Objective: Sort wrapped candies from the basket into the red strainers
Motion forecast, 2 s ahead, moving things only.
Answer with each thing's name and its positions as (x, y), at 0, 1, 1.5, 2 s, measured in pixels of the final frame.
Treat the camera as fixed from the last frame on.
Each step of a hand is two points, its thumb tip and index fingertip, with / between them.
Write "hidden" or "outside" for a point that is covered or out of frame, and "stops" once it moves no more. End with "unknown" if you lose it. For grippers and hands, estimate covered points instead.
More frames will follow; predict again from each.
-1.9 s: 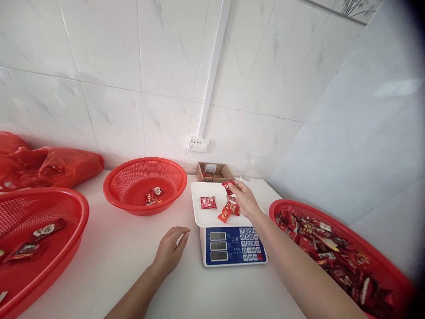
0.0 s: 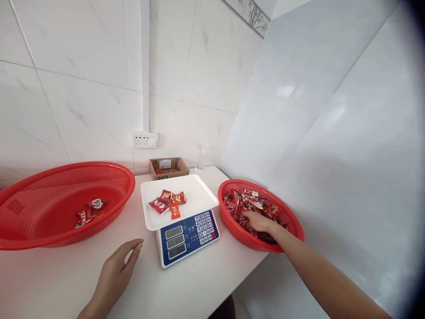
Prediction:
red candy with white print: hidden (181, 208) (197, 199) hidden

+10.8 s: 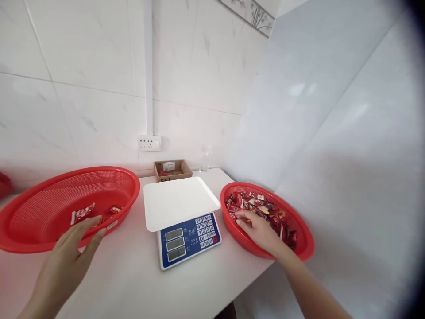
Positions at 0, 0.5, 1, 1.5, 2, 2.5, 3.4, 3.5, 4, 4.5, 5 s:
pair of red wrapped candies: hidden hidden (242, 209) (204, 192) (179, 205) stops
white and red candy packet: hidden hidden hidden hidden hidden hidden (256, 206) (234, 199) (174, 197) (183, 192) (178, 197)
red candy packet with white edge: hidden hidden hidden hidden hidden hidden hidden (225, 196) (151, 219) stops
left hand: (101, 230)/(99, 219) (138, 256)/(142, 247) (140, 254)/(143, 248) (139, 252)/(145, 247) (138, 251)/(143, 246) (140, 250)/(143, 245) (140, 251)/(144, 246) (139, 250)/(144, 246) (136, 250)/(142, 246) stops
right hand: (239, 220)/(233, 216) (232, 220)/(227, 214) (240, 209)/(241, 202) (198, 192)/(201, 186) (188, 189)/(189, 184) (262, 231)/(264, 213) (250, 192)/(249, 189) (230, 185)/(230, 182) (174, 183)/(173, 185) (189, 180)/(187, 177) (187, 182)/(188, 175)

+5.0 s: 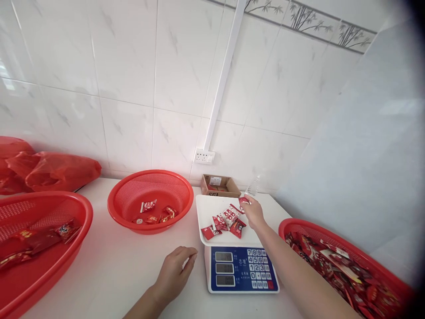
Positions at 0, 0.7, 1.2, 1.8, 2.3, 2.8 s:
white and red candy packet: (229, 215) (227, 215) (219, 214) (224, 212) (230, 210) (230, 210)
red candy packet with white edge: (211, 231) (211, 231) (211, 231) (220, 232) (221, 232) (216, 232)
right hand: (242, 202)/(241, 194) (231, 225)/(227, 214) (220, 217)/(215, 207) (217, 228)/(214, 210) (222, 225)/(219, 219) (219, 225)/(219, 212)

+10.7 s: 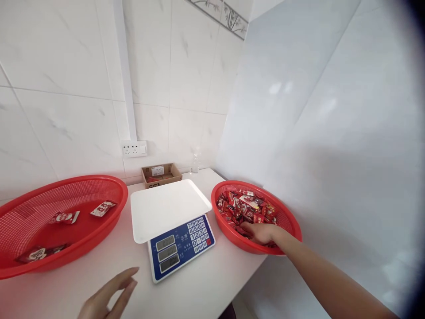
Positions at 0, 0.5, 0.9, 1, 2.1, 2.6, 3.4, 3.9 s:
dark red candy with gold print: hidden hidden hidden hidden (242, 202) (167, 206) stops
left hand: (132, 285)/(132, 271) (141, 276)/(144, 267) (143, 277)/(147, 268) (143, 277)/(147, 268) (142, 275)/(146, 267) (135, 271)/(142, 265) (141, 271)/(145, 265) (141, 269)/(146, 264)

